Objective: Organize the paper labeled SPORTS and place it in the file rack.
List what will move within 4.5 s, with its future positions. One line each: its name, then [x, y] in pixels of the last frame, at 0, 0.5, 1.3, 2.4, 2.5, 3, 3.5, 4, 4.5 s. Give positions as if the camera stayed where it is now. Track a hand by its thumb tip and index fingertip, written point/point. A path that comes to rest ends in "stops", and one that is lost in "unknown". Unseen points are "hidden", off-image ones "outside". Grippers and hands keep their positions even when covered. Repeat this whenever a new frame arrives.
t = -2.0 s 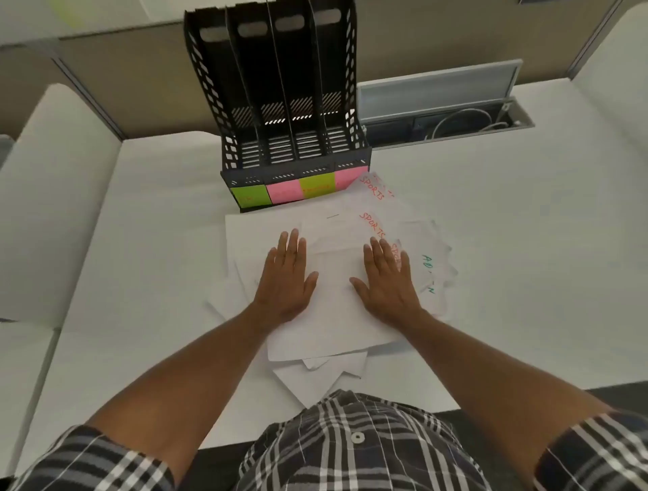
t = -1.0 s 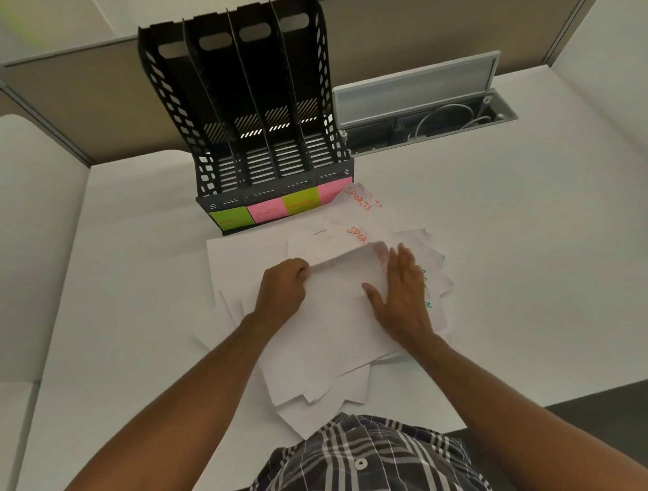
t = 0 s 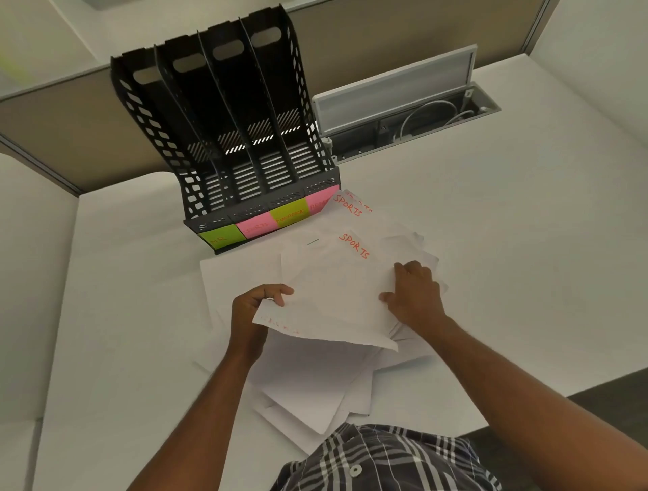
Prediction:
white papers labeled SPORTS: [316, 349] [315, 346] [318, 324] [305, 336] [311, 331] [317, 314] stops
left hand: [277, 297]/[285, 306] [286, 297]/[289, 295] [281, 289]/[283, 277] [274, 283]/[278, 269] [274, 281]/[277, 268] [273, 270]/[271, 258] [275, 266]/[271, 253] stops
right hand: [382, 294]/[397, 277] [394, 281]/[396, 259] [380, 280]/[386, 279] [360, 284]/[356, 283] [369, 254]/[364, 257] [354, 206]/[355, 196] [357, 205]/[351, 198] [356, 208]/[352, 198] [359, 209]/[355, 203]

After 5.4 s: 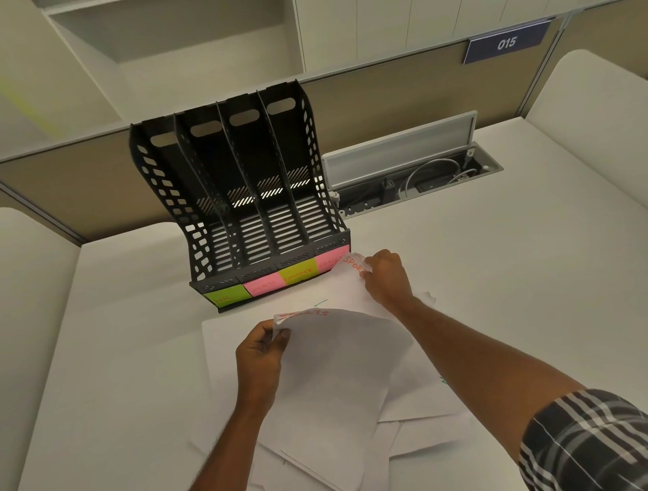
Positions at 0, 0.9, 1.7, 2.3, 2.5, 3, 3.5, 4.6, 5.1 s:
white papers labeled SPORTS: [330, 390] [317, 331] [308, 343] [326, 366] [328, 358] [327, 323] [303, 329] [308, 320] [260, 274]
left hand: [285, 333]/[285, 317] [298, 304]/[300, 297] [256, 327]/[256, 326] [270, 326]/[274, 314] [272, 320]/[277, 307] [257, 301]/[261, 285] [223, 308]/[217, 308] [295, 360]/[267, 334] [235, 275]/[232, 270]
right hand: [364, 271]/[368, 261] [398, 177]/[394, 175] [381, 257]/[382, 250] [375, 221]/[369, 221] [375, 173]/[368, 174] [321, 200]/[314, 204] [350, 287]/[340, 267] [331, 329]/[335, 312] [300, 306]/[301, 306]

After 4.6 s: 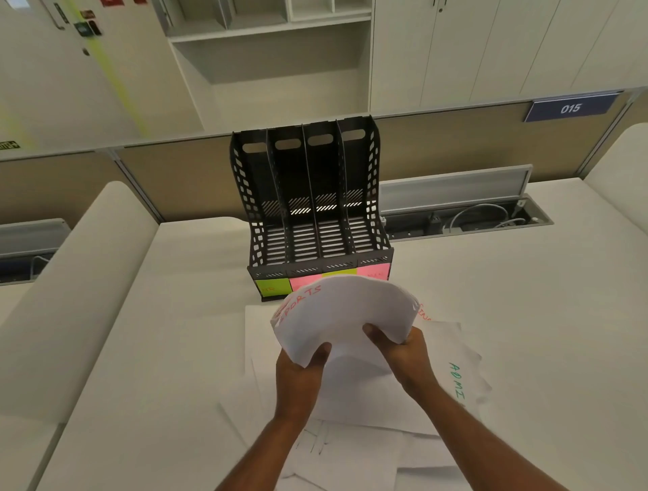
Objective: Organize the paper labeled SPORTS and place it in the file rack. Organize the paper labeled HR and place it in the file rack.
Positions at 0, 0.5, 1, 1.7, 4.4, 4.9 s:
white papers labeled SPORTS: [346, 316] [317, 265] [291, 178] [294, 205] [289, 221] [289, 221]
white papers labeled HR: [324, 445] [324, 445] [324, 445] [324, 445] [330, 393] [334, 373]
left hand: [329, 347]/[308, 320] [294, 262]/[292, 258] [267, 165]/[288, 173] [283, 202]/[295, 203] unknown
right hand: [366, 326]/[372, 313] [348, 295]/[347, 296] [312, 214]/[312, 206] [303, 246]/[305, 244] [399, 333]/[398, 333] [408, 342]/[400, 338]

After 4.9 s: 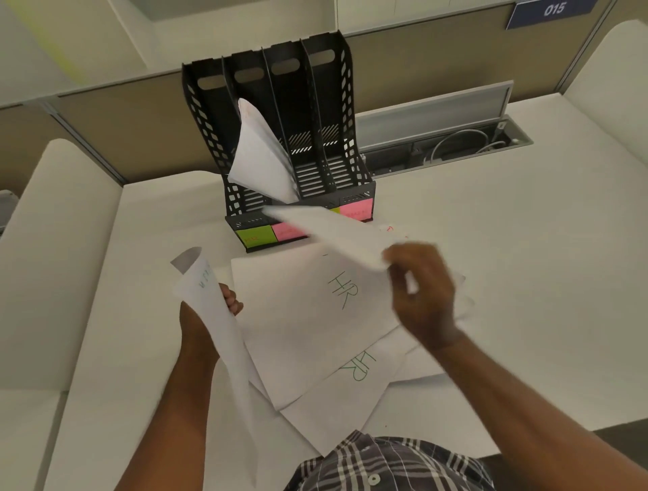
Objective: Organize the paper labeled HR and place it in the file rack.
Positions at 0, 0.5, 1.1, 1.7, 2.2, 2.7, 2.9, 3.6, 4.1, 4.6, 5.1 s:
white papers labeled HR: [324, 294] [309, 316] [318, 318] [318, 318] [318, 318] [305, 322] [305, 325] [306, 328] [298, 340] [312, 334] [304, 328]
white sheet labeled ADMIN: hidden [225, 344] [273, 362] [316, 325] [398, 274] [460, 253] [443, 267] [445, 275] stops
right hand: [396, 266]/[388, 263] [310, 381]/[304, 374] [386, 307]/[390, 297] [363, 286]/[364, 274] [457, 286]/[451, 287] [514, 263]/[513, 259] [497, 274]/[491, 272] [369, 287]/[376, 260] [366, 313]/[358, 308] [368, 294]/[369, 287] [370, 286]/[361, 288]

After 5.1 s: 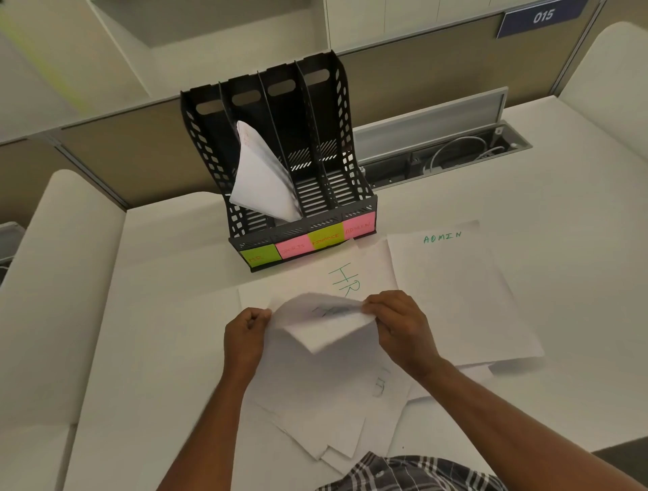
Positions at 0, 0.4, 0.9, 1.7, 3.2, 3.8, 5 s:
white papers labeled HR: [316, 364] [314, 353] [332, 318] [305, 305] [252, 277] [343, 308] [276, 298]
left hand: [267, 312]/[270, 320] [252, 297]/[257, 302] [212, 299]/[215, 300] [257, 329]/[257, 317] [197, 320]/[191, 320] [299, 351]/[299, 346] [249, 298]/[256, 309]
right hand: [378, 303]/[369, 305] [400, 303]/[380, 300] [426, 299]/[424, 298] [376, 281]/[401, 286] [467, 309]/[466, 297] [395, 306]/[383, 306] [380, 315]/[403, 272]

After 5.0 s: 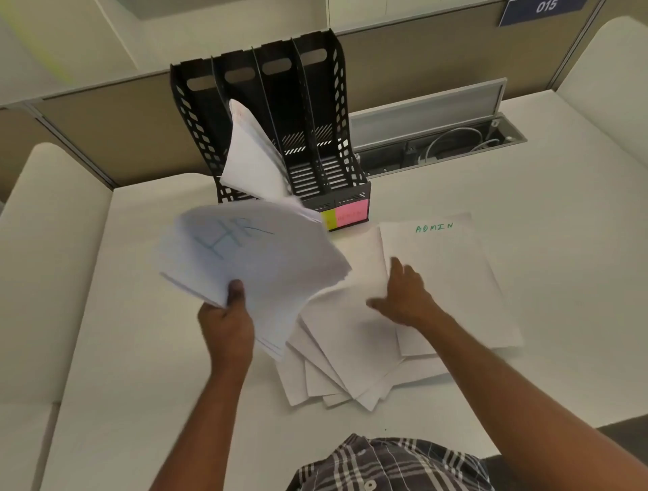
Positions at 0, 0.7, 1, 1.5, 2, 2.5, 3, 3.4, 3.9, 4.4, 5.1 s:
white papers labeled HR: [258, 268] [239, 277] [243, 286] [264, 312] [285, 327] [277, 323] [276, 322] [295, 327] [330, 317] [338, 318] [344, 314]
white sheet labeled ADMIN: [448, 285] [366, 296] [333, 304] [277, 320] [205, 339] stops
white sheet labeled FINANCE: hidden [423, 292] [423, 292] [398, 309] [357, 290] [356, 290] [356, 290] [356, 290] hidden hidden hidden
white sheet labeled FINANCE: hidden [389, 241] [389, 241] [389, 241] [389, 241] [396, 290] [335, 288] [389, 272] [381, 253] hidden hidden
left hand: [237, 280]/[245, 292] [219, 297]/[217, 290] [223, 304]/[220, 296] [241, 320]/[239, 317] [257, 329]/[255, 325] [253, 329]/[250, 327] [255, 331]/[252, 327] [264, 327]/[261, 322] [274, 309]/[286, 314] [270, 302]/[276, 303] [284, 304]/[288, 299]
right hand: [369, 301]/[393, 261] [344, 350]/[326, 327] [313, 363]/[294, 349] [443, 301]/[457, 284] [388, 282]/[389, 273] [415, 279]/[419, 267] [356, 315]/[350, 308] [420, 265]/[427, 250] [373, 292]/[372, 291] [382, 297]/[381, 293] [391, 296]/[387, 290]

